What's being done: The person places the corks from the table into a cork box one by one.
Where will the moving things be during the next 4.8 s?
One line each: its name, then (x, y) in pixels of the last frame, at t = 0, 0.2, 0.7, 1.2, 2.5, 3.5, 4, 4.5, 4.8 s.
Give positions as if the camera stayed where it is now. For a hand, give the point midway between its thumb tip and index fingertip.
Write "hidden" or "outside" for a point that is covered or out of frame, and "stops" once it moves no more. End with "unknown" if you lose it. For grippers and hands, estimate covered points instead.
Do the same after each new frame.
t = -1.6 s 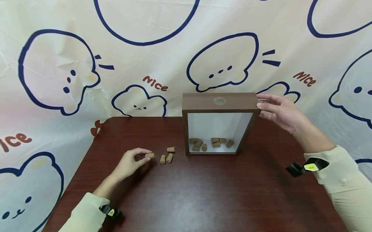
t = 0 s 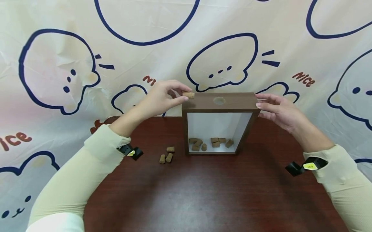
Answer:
small brown cork: (189, 95) (200, 92) (214, 88) (216, 85) (209, 144) stops
left hand: (186, 96) (197, 92) (214, 87) (216, 86) (210, 90) (144, 133) (147, 152) (156, 158) (160, 158)

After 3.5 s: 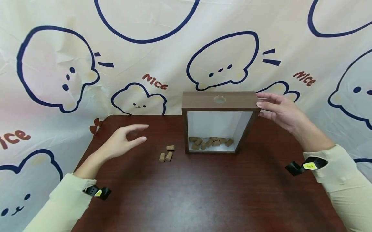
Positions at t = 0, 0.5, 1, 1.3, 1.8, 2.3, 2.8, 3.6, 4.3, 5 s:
small brown cork: (162, 157) (162, 157) (162, 157) (162, 157) (158, 154) (155, 143) (155, 129) (177, 99) (195, 89) (212, 89)
left hand: (144, 132) (147, 151) (156, 156) (160, 157) (156, 153) (152, 143) (153, 128) (176, 98) (193, 92) (212, 93)

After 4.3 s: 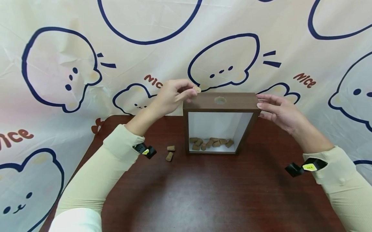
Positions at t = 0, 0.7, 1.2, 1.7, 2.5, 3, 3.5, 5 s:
small brown cork: (196, 90) (214, 90) (222, 90) (222, 91) hidden hidden hidden hidden
left hand: (194, 93) (213, 94) (221, 94) (221, 95) (185, 99) (157, 123) (149, 141) (168, 156)

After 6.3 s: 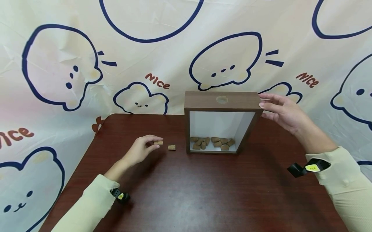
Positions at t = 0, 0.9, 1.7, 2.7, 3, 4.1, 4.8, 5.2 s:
small brown cork: (159, 142) (165, 102) (201, 85) (221, 88) (222, 89) hidden hidden hidden
left hand: (158, 143) (164, 103) (200, 85) (222, 89) (222, 90) (222, 88) (178, 94) (161, 112)

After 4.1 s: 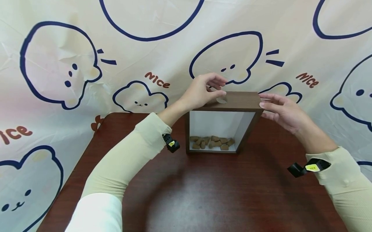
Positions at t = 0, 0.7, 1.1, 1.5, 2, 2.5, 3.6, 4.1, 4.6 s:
small brown cork: (172, 147) (172, 147) (172, 147) (172, 147) (172, 147) (172, 147) (168, 144) (161, 136) (149, 116)
left hand: (223, 88) (178, 93) (161, 111) (154, 127) (156, 138) (166, 146) (167, 143) (160, 136) (149, 116)

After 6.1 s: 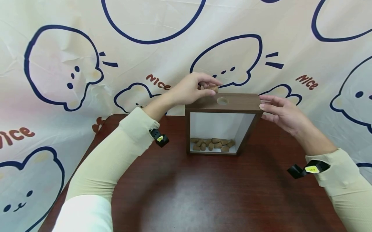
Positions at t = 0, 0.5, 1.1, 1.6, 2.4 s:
small brown cork: (213, 89) (223, 89) (224, 90) (224, 91) (222, 141)
left hand: (214, 89) (221, 91) stops

